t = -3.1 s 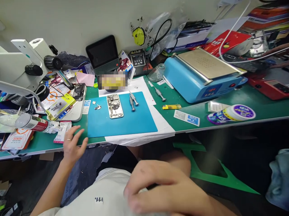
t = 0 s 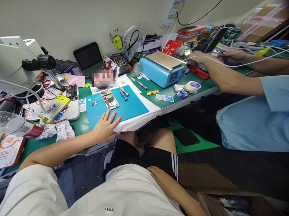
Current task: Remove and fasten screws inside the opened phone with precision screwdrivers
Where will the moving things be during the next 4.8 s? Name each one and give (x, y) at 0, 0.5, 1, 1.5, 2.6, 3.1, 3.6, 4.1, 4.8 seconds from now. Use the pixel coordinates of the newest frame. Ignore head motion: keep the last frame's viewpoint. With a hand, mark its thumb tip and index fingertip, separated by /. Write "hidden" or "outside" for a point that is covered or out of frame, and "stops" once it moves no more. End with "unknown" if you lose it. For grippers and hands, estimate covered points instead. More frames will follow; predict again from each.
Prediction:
gray precision screwdriver: (125, 92) (125, 92) (131, 90) hidden (136, 79) (129, 93) (131, 94) (120, 93) (125, 93)
right hand: (151, 174)/(146, 168) (144, 141)/(137, 137) (127, 90)/(127, 90) (126, 90)/(121, 89) (134, 79)/(131, 80) (127, 94)/(128, 94) (128, 95)/(131, 95) (120, 94)/(116, 93) (124, 92)/(119, 87)

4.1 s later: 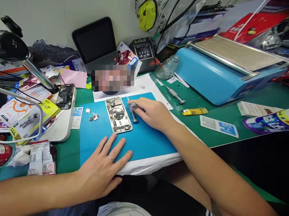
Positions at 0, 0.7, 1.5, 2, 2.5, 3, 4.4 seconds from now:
gray precision screwdriver: (135, 106) (144, 111) (155, 104) (134, 113) (121, 123) (117, 123) (125, 121)
right hand: (134, 108)/(127, 104) (142, 108)/(136, 98) (142, 106)/(154, 98) (124, 114)/(134, 105) (111, 128)/(119, 120) (114, 128)/(114, 119) (121, 124)/(128, 110)

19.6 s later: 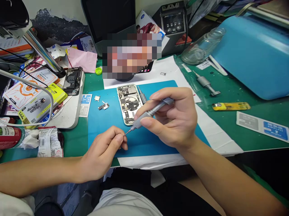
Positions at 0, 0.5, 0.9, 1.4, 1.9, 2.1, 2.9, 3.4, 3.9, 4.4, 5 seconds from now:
gray precision screwdriver: (148, 115) (148, 114) (149, 114) (166, 100) (148, 107) (144, 109) (141, 111) (141, 111) (141, 111) (138, 114) (136, 114)
left hand: (122, 134)/(125, 144) (121, 132)/(123, 144) (122, 134)/(124, 145) (129, 153)/(129, 151) (137, 170)/(132, 132) stops
right hand: (138, 120)/(152, 104) (138, 120)/(153, 104) (138, 119)/(153, 103) (159, 103)/(190, 70) (136, 114)/(145, 96) (135, 114)/(140, 99) (134, 116)/(138, 99) (134, 116)/(136, 101) (133, 116)/(136, 101) (134, 119)/(131, 106) (134, 116)/(126, 109)

